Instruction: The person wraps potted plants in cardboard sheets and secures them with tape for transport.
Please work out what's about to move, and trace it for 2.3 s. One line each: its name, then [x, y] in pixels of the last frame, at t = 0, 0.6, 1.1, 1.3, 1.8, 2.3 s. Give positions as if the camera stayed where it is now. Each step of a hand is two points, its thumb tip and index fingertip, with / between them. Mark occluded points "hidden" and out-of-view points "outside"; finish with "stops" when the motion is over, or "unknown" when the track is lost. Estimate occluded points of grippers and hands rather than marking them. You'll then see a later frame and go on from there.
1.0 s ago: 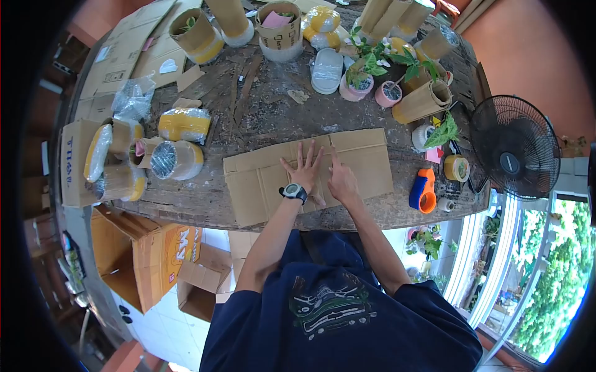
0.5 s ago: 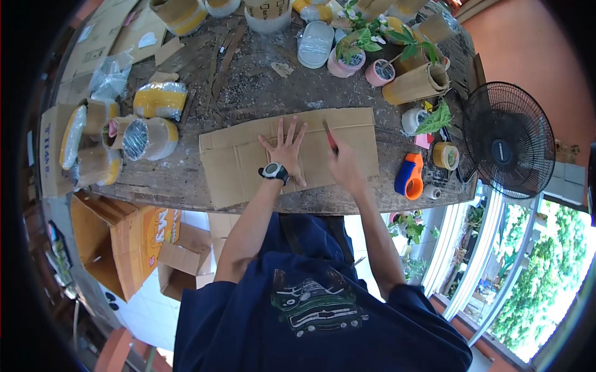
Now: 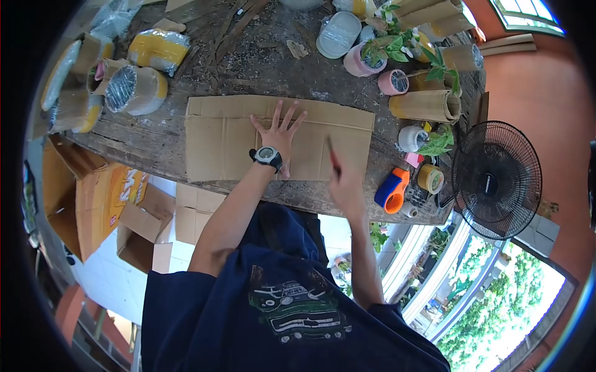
red utility knife: [333, 159] [339, 122] [346, 124] [342, 188] [347, 159] [329, 201]
left hand: [284, 175]/[306, 112] [283, 177]/[306, 115] [283, 177]/[305, 115] [284, 176]/[307, 113] [289, 178]/[307, 120] [309, 155]/[323, 122]
right hand: [332, 168]/[335, 145] [338, 133]/[340, 114] [345, 141]/[349, 119] [340, 195]/[341, 173] [341, 173]/[351, 149] [330, 209]/[328, 189]

